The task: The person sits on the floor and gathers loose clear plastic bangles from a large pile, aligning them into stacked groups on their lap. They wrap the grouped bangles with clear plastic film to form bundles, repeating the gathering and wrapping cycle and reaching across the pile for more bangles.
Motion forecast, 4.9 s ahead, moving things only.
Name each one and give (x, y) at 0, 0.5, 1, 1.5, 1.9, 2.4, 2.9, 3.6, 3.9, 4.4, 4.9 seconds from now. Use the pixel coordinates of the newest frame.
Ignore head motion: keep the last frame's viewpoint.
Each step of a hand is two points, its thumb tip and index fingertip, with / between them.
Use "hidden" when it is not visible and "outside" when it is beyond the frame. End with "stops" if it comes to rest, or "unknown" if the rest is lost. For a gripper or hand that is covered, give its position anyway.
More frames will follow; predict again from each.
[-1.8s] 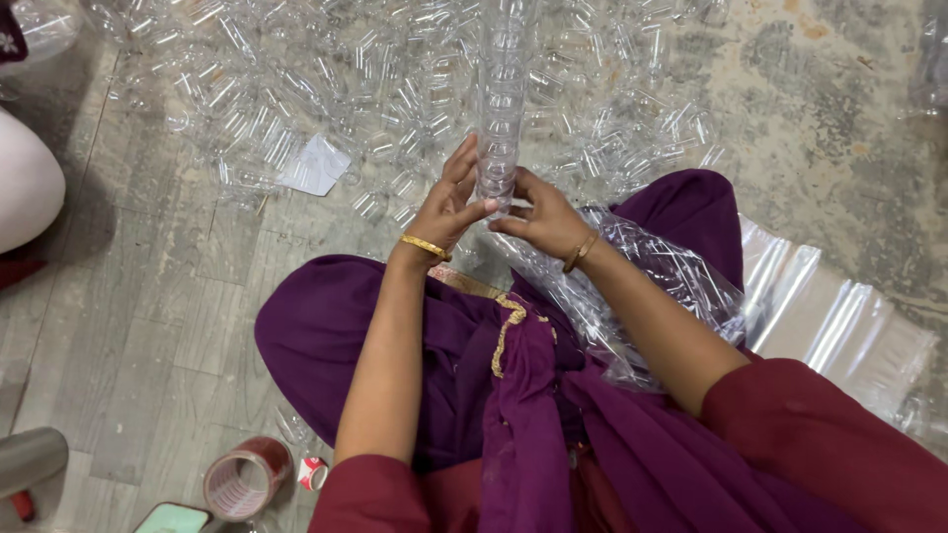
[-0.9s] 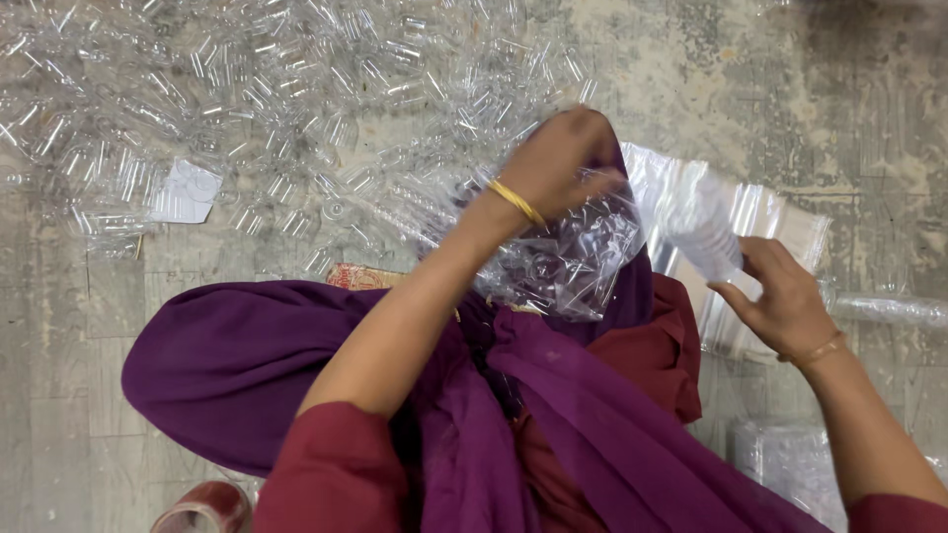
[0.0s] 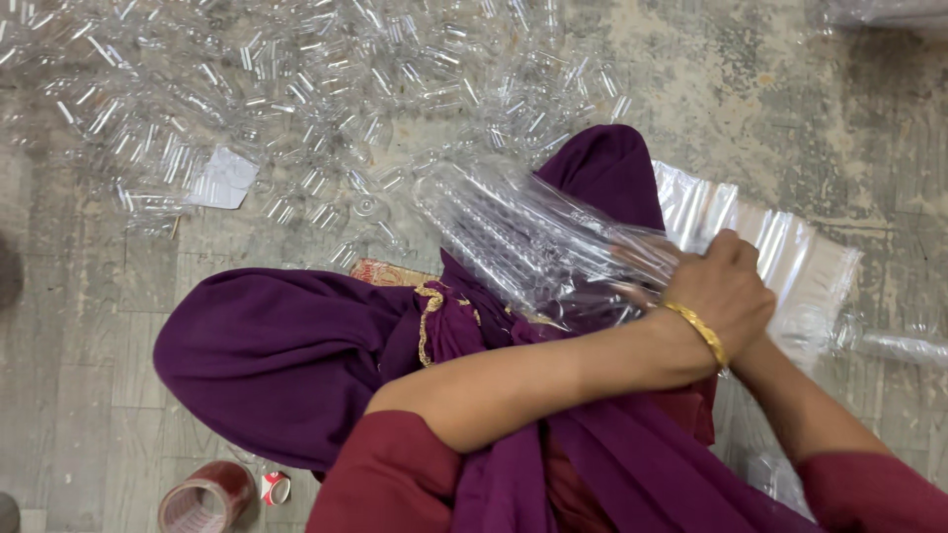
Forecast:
stack of clear plastic bangles: (570, 225) (501, 231) hidden hidden hidden hidden hidden hidden hidden hidden hidden
clear plastic bag of bangle stacks: (548, 249) (524, 252) (501, 250) stops
left hand: (746, 307)/(737, 297) (744, 332)/(748, 321) (382, 258)/(383, 225) (341, 186)/(339, 168) (361, 206)/(356, 182) (373, 216)/(358, 187) (361, 188)/(348, 160) (375, 191)/(345, 160) (363, 181)/(329, 163) (334, 202)/(330, 167) (349, 191)/(340, 155)
right hand: (621, 296)/(628, 245) (552, 282)/(552, 234) (706, 184)/(720, 161) (456, 142)/(441, 113) (479, 148)/(478, 124) (473, 172)/(467, 135) (474, 140)/(479, 98) (472, 152)/(471, 111) (471, 152)/(471, 110) (469, 150)/(472, 109) (445, 124)/(447, 72)

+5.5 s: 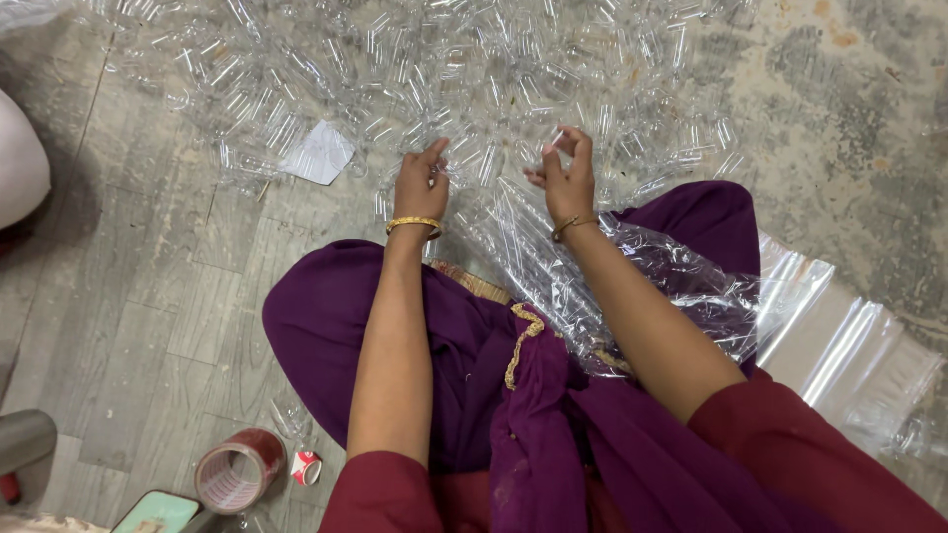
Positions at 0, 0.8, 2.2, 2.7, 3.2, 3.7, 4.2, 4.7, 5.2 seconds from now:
stack of clear plastic bangles: (441, 160) (428, 166) (474, 184) (478, 174) (427, 171) (425, 156) (431, 148) (451, 180) (426, 151)
left hand: (441, 172)/(445, 136) (440, 168)/(428, 156) (466, 202)/(471, 160) (477, 188)/(471, 161) (446, 170)/(423, 147) (437, 174)/(408, 133) (436, 163)/(418, 129) (462, 198)/(449, 152) (443, 169)/(406, 127)
right hand: (547, 141)/(562, 122) (537, 161)/(552, 141) (536, 152)/(558, 126) (507, 166)/(497, 165) (505, 186)/(505, 153) (498, 190)/(483, 154) (517, 161)/(505, 142) (547, 154)/(544, 141) (465, 207)/(458, 174)

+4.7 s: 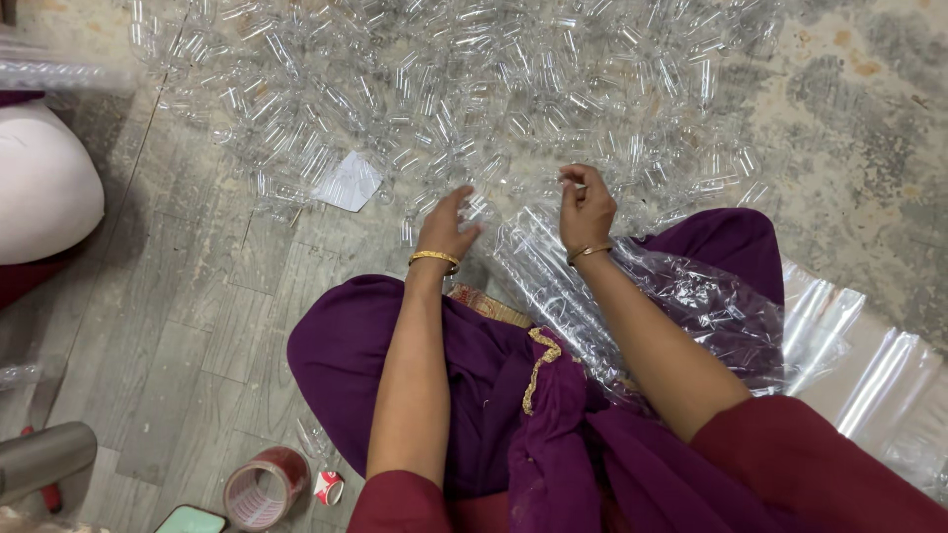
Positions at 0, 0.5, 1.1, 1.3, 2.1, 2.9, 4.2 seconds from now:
stack of clear plastic bangles: (474, 207) (451, 181) (453, 177) (471, 184) (435, 152) (517, 110) (399, 160)
left hand: (484, 225)/(472, 181) (466, 198)/(432, 159) (464, 181)/(434, 160) (493, 192)/(461, 159) (462, 143)/(397, 119) (545, 97)/(462, 80) (428, 186)/(382, 157)
right hand: (568, 182)/(565, 170) (487, 234)/(481, 202) (533, 225)/(530, 212) (529, 229)/(526, 223) (554, 247)/(562, 214) (567, 248)/(565, 218) (577, 245)/(576, 214)

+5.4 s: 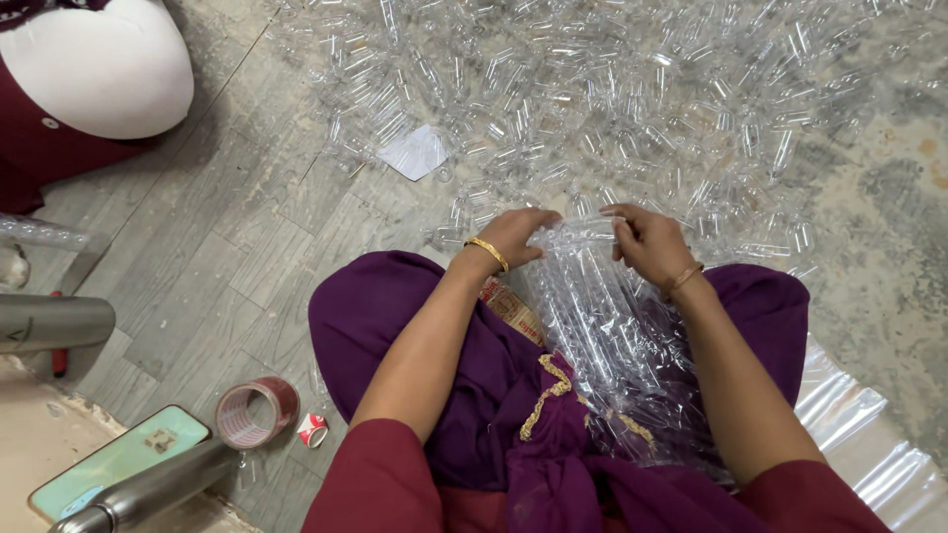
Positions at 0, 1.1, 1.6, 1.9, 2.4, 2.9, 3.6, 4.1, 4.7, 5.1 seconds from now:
stack of clear plastic bangles: (575, 231) (542, 190) (562, 205) (554, 213) (568, 212) (546, 174) (554, 207) (568, 211) (577, 198) (593, 213)
left hand: (540, 256)/(557, 215) (524, 224)/(516, 184) (551, 238)/(548, 188) (553, 233)/(543, 188) (552, 243)/(549, 197) (528, 223)/(521, 178) (523, 229)/(533, 187) (535, 238)/(546, 195) (529, 235)/(540, 193) (523, 238)/(540, 201)
right hand: (620, 222)/(608, 210) (672, 206)/(671, 198) (659, 186)/(654, 177) (562, 252)/(576, 210) (573, 246)/(595, 203) (770, 193)/(796, 169) (726, 184)/(738, 181) (703, 185)/(712, 165) (674, 202)/(684, 182) (684, 200)/(689, 185)

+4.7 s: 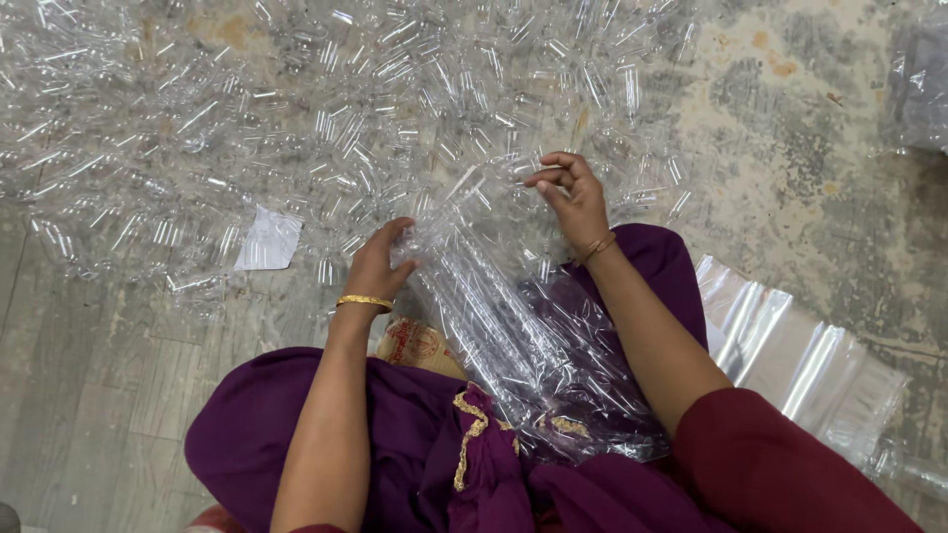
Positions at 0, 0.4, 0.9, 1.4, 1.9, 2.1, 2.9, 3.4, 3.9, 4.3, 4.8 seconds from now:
clear plastic bag of bangle stacks: (533, 348) (533, 348) (533, 348) (533, 348) (533, 348) (533, 348) (533, 348) (533, 348) (533, 348) (533, 348) (567, 358)
stack of clear plastic bangles: (450, 212) (471, 221) (456, 213) (451, 191) (466, 188) (466, 206) (443, 195) (458, 211) (430, 184) (454, 138) (656, 157)
left hand: (417, 266)/(411, 221) (414, 270)/(415, 229) (420, 269)/(412, 227) (440, 263)/(420, 221) (444, 267)/(426, 222) (444, 270)/(431, 223) (400, 251)/(392, 207) (398, 254)/(400, 211) (383, 247)/(375, 204) (432, 241)/(409, 195) (551, 257)/(567, 245)
right hand: (542, 185)/(544, 162) (552, 177)/(552, 161) (538, 182)/(531, 167) (456, 284)/(449, 234) (458, 282)/(453, 235) (475, 250)/(500, 184) (527, 220)/(528, 188) (534, 204)/(519, 154) (547, 131)/(554, 108) (527, 196)/(525, 163) (662, 278)/(692, 228)

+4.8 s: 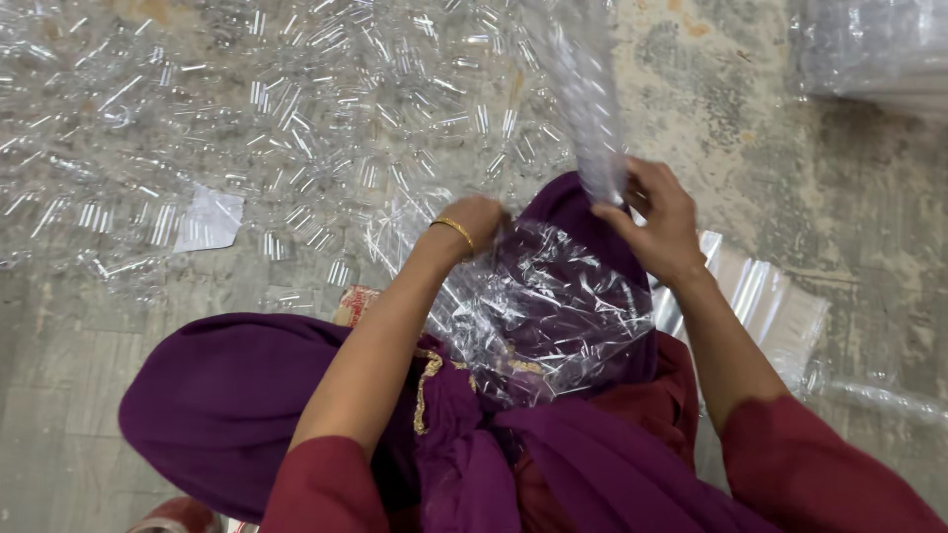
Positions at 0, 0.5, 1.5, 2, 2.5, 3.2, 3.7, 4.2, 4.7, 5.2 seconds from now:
clear plastic bag of bangle stacks: (518, 303) (513, 264) (512, 255) (534, 282) (471, 287) stops
stack of clear plastic bangles: (581, 96) (738, 287) (647, 296) (524, 227) hidden hidden hidden hidden hidden hidden
clear plastic bangle: hidden hidden hidden hidden hidden (524, 132) (534, 110) (520, 143) (514, 149) (408, 197)
left hand: (498, 215)/(513, 203) (657, 308)/(660, 269) (685, 292)/(677, 278) (749, 333)/(741, 326) (382, 258)/(383, 224) (362, 213)/(319, 186) (300, 198)/(282, 180) (335, 216)/(320, 183) (351, 186)/(301, 143) (424, 229)/(395, 170)
right hand: (597, 213)/(620, 163) (729, 336)/(763, 311) (701, 380)/(707, 345) (582, 276)/(580, 229) (694, 294)/(695, 272) (506, 158)/(511, 141) (532, 117)/(528, 115) (511, 136)/(511, 136) (506, 143)/(509, 144) (423, 189)/(422, 195)

